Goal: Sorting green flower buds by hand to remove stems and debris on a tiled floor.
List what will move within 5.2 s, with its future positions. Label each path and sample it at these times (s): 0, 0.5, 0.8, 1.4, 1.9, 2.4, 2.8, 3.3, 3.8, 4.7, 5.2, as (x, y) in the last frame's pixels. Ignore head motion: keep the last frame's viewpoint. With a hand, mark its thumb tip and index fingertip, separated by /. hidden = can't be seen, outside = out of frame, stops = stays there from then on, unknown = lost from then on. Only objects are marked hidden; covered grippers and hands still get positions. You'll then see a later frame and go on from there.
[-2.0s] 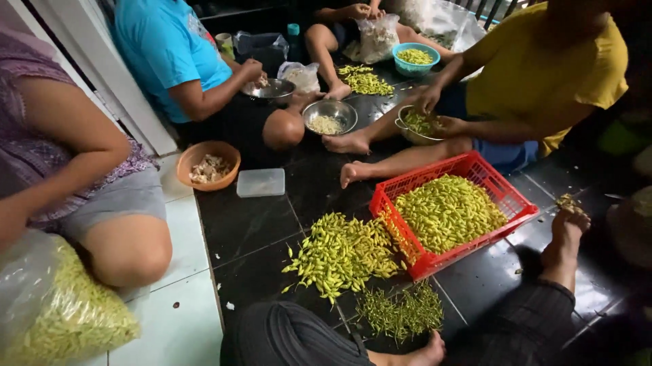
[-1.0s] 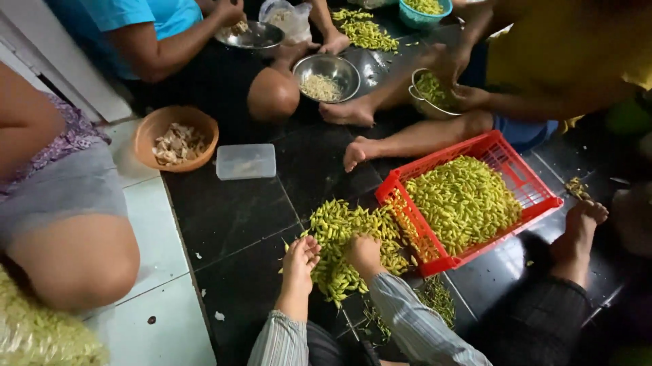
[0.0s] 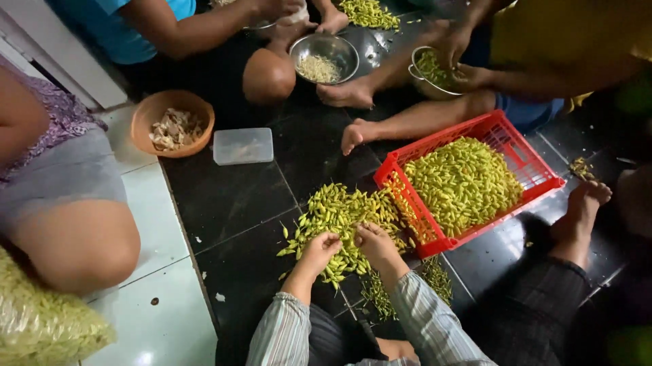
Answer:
handful of green buds: (335, 242) (338, 241) (341, 242) (326, 238) (321, 241) (341, 246) (341, 240) (330, 244) (328, 244) (314, 238) (336, 235)
left hand: (344, 241)/(340, 237) (344, 245)/(342, 242) (346, 247)/(344, 247) (331, 231)/(334, 235) (321, 227)/(326, 234) (350, 250)/(344, 245) (349, 245)/(347, 247) (334, 232)/(336, 235) (332, 234)/(331, 241) (310, 220)/(316, 226) (343, 234)/(341, 234)
right hand: (358, 228)/(362, 233) (345, 235)/(347, 242) (347, 236)/(350, 245) (364, 248)/(369, 250) (353, 236)/(356, 233) (347, 240)/(349, 241) (346, 236)/(349, 237) (355, 252)/(358, 251) (349, 248)/(350, 245) (342, 231)/(342, 226) (338, 237)/(341, 235)

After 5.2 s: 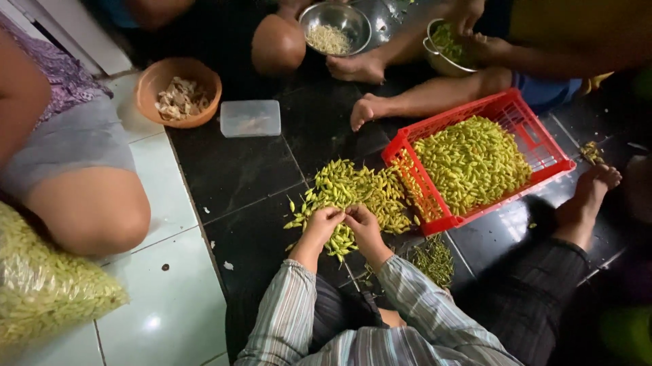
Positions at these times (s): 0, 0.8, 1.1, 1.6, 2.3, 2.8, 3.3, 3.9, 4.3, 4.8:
handful of green buds: (339, 215) (342, 217) (333, 218) (332, 220) (335, 219) (327, 220) (328, 217) (336, 220) (340, 217) (328, 218)
left hand: (347, 213)/(344, 214) (350, 223)/(348, 221) (336, 211)/(340, 212) (336, 216)/(339, 217) (341, 217)/(340, 218) (328, 212)/(332, 210) (332, 207)/(335, 208) (345, 223)/(345, 218) (347, 223)/(348, 219) (330, 206)/(335, 209)
right hand: (342, 216)/(344, 215) (352, 210)/(355, 216) (357, 233)/(360, 235) (347, 227)/(347, 228) (354, 221)/(357, 223) (345, 225)/(342, 217) (356, 208)/(354, 205) (341, 216)/(344, 213) (347, 214)/(351, 214) (358, 231)/(361, 230)

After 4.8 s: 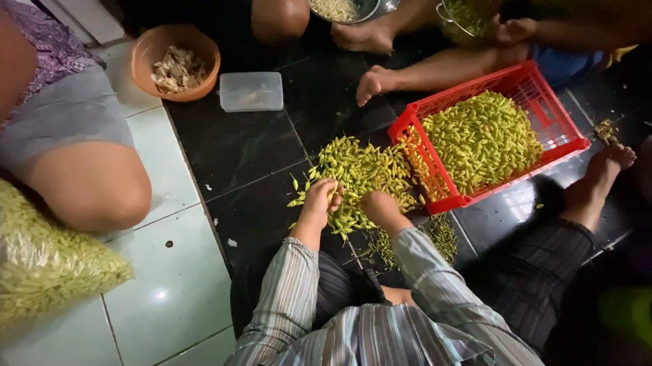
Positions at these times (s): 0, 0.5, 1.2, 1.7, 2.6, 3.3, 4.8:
handful of green buds: (332, 194) (337, 194) (344, 196) (342, 198) (348, 197) (332, 195) (346, 199)
left hand: (334, 182)/(340, 185) (342, 185)/(344, 187) (355, 201)/(353, 198) (347, 187)/(351, 190) (356, 190)/(352, 193) (333, 181)/(334, 181) (353, 185)/(353, 190)
right hand: (363, 207)/(365, 206) (362, 196)/(361, 192) (358, 190)/(362, 196) (362, 206)/(367, 201) (359, 200)/(361, 196) (364, 193)/(368, 187) (368, 196)/(373, 197)

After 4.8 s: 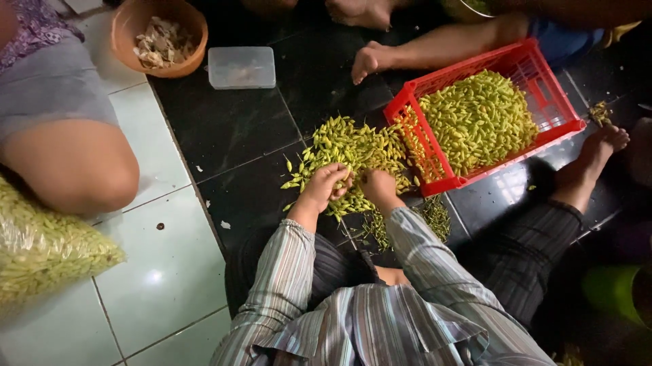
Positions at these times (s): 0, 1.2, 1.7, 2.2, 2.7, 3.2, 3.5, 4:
handful of green buds: (340, 183) (341, 175) (341, 173) (335, 178) (341, 176) (332, 174) stops
left hand: (347, 168)/(347, 173) (349, 170)/(347, 174) (347, 171)/(347, 176) (338, 162)/(338, 168) (346, 174)/(346, 174) (336, 167)/(338, 163) (336, 165)/(338, 163) (333, 163)/(335, 159)
right hand: (361, 180)/(366, 181) (351, 167)/(354, 172) (350, 162)/(358, 174) (355, 186)/(356, 182) (354, 181)/(355, 177) (344, 189)/(348, 184) (347, 190)/(351, 183) (352, 172)/(351, 168)

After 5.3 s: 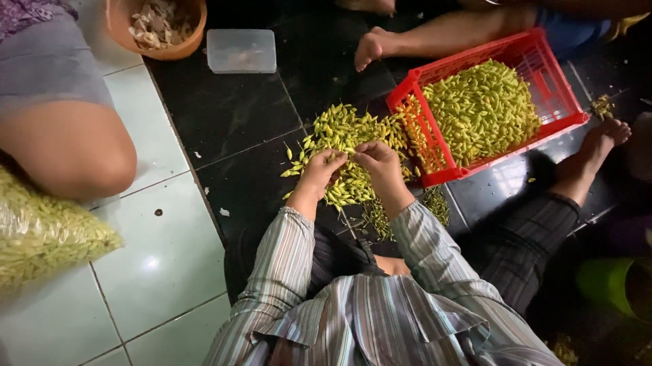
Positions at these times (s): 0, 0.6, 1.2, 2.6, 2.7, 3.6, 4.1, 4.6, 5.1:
handful of green buds: (339, 158) (334, 158) (319, 164) (332, 164) (331, 163) (337, 164) (331, 161) (325, 164) (339, 163)
left hand: (346, 154)/(343, 155) (343, 153)/(338, 153) (318, 147)/(319, 146) (341, 156)/(338, 152) (339, 155)/(338, 149) (349, 160)/(346, 158) (341, 155)/(338, 156) (326, 150)/(329, 147) (343, 153)/(342, 155)
right hand: (354, 154)/(359, 147) (349, 157)/(353, 158) (338, 179)/(343, 174) (354, 172)/(359, 171) (352, 177)/(361, 176) (355, 171)/(354, 166) (352, 156)/(356, 155) (352, 179)/(352, 177) (355, 158)/(357, 151)

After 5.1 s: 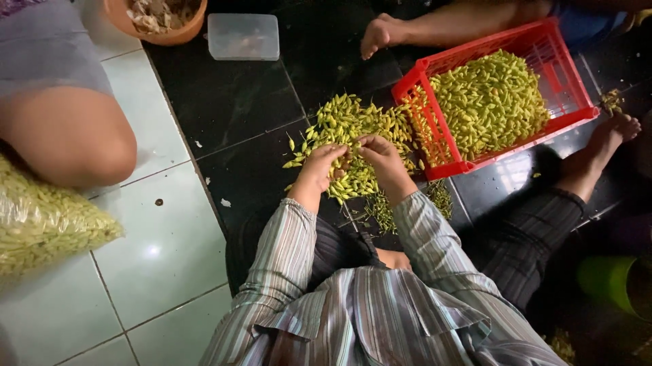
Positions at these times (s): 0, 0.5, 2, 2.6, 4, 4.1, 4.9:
handful of green buds: (340, 156) (337, 155) (332, 153) (329, 158) (326, 156) stops
left hand: (344, 145)/(343, 148) (347, 149)/(347, 143) (342, 149)/(339, 150) (336, 144)/(333, 144) (330, 137)/(332, 138) (331, 138)/(332, 138) (339, 144)/(337, 145)
right hand: (356, 150)/(359, 143) (359, 137)/(357, 134) (357, 144)/(359, 148) (347, 174)/(345, 169) (336, 167)/(339, 167) (342, 164)/(340, 161) (358, 160)/(363, 158)

